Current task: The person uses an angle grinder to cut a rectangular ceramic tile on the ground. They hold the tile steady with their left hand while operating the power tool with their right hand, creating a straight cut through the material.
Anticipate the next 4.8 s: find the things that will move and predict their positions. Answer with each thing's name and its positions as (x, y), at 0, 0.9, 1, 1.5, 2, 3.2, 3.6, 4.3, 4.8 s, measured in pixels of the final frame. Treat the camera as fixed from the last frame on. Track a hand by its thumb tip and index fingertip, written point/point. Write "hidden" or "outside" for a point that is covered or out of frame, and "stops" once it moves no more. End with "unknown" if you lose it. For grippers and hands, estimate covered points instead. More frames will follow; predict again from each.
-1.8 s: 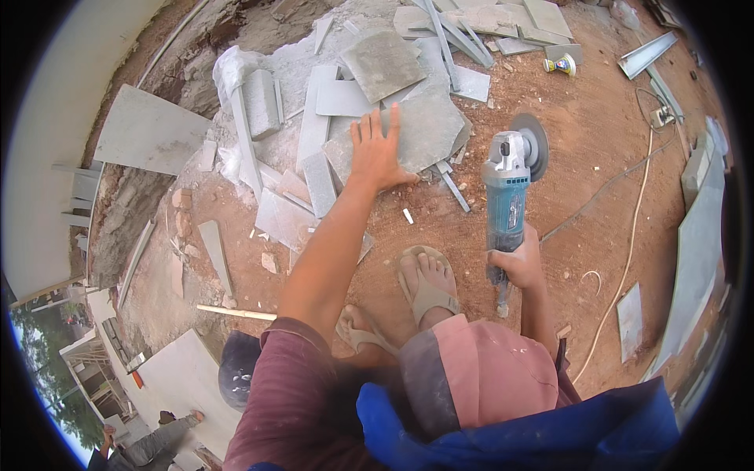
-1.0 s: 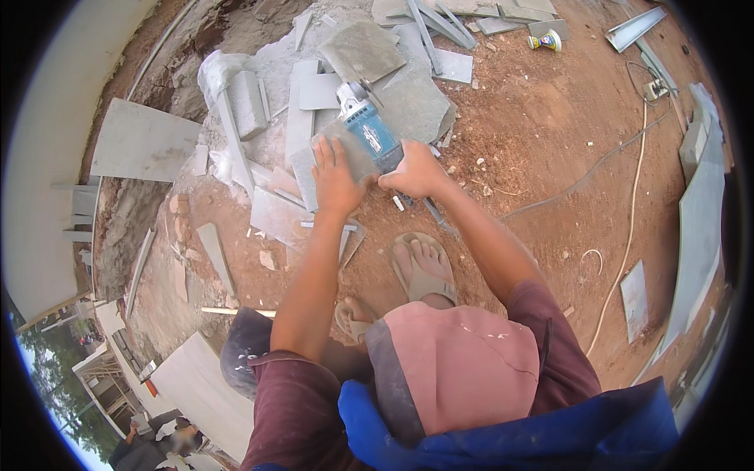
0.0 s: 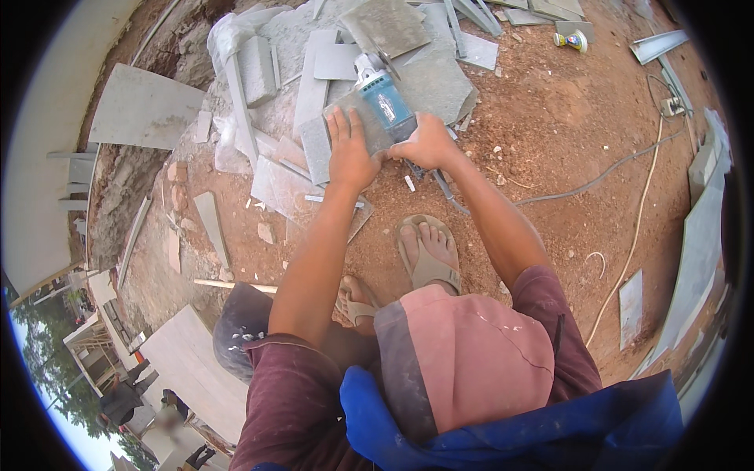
teal angle grinder: (386, 105) (388, 105) (388, 105) (388, 105) (390, 108) (400, 123) (402, 129) (408, 137) (413, 145)
right hand: (393, 153)/(414, 133) (392, 153)/(415, 132) (392, 153)/(415, 133) (393, 153)/(415, 133) (396, 156)/(416, 142) (407, 171)/(421, 157) (410, 175)/(422, 162) (414, 186)/(426, 175) (418, 194)/(430, 182)

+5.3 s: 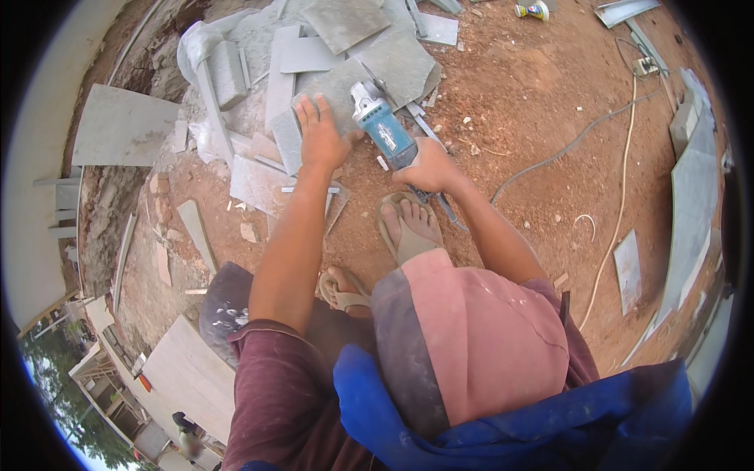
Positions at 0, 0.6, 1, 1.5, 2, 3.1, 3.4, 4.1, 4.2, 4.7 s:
teal angle grinder: (386, 133) (393, 143) (398, 147) (406, 158) (406, 160) (397, 144) (393, 140) (388, 133) stops
right hand: (396, 179)/(406, 163) (405, 187)/(415, 173) (410, 191)/(422, 177) (416, 202)/(425, 185) (415, 203)/(423, 184) (407, 189)/(415, 173) (404, 185)/(412, 170) (396, 178)/(405, 163) (396, 177)/(404, 160) (393, 174)/(402, 155)

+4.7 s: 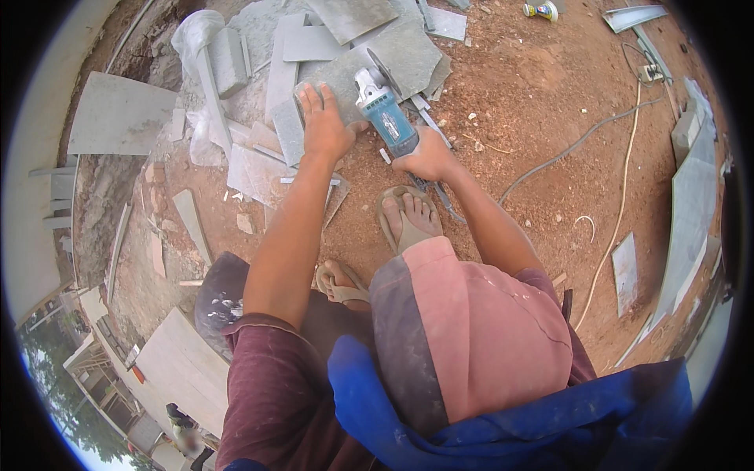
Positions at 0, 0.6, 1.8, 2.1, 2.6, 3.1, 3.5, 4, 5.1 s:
teal angle grinder: (390, 121) (385, 116) (375, 101) (374, 99) (372, 94) (367, 90) (365, 85) (360, 80) (354, 71)
right hand: (396, 167)/(405, 148) (393, 161)/(401, 148) (386, 147)/(396, 139) (385, 143)/(395, 137) (384, 140)/(395, 133) (381, 136)/(393, 130) (379, 134)/(394, 127) (375, 130)/(389, 123) (367, 116)/(385, 104)

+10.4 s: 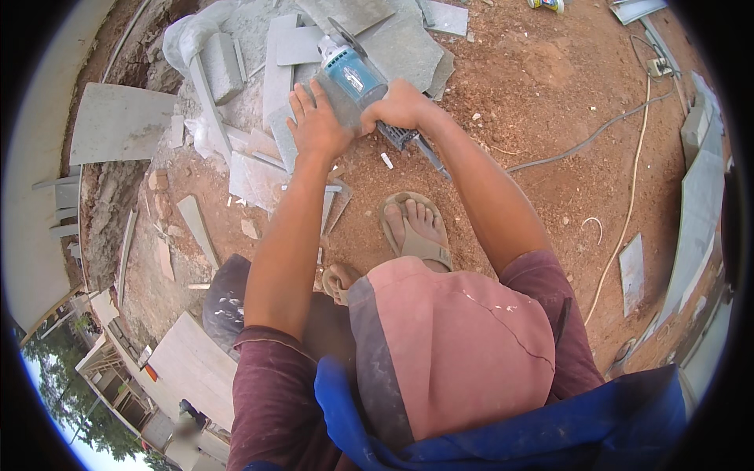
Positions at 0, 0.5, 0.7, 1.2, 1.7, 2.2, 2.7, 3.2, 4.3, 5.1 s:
teal angle grinder: (356, 78) (359, 79) (360, 80) (358, 78) (361, 80) (363, 81) (363, 82) (365, 84) (368, 86) (369, 88)
right hand: (371, 127)/(385, 121) (374, 129)/(388, 124) (376, 130)/(390, 126) (372, 128)/(386, 122) (374, 128)/(386, 123) (377, 132)/(388, 127) (377, 132)/(387, 127) (380, 133)/(391, 129) stops

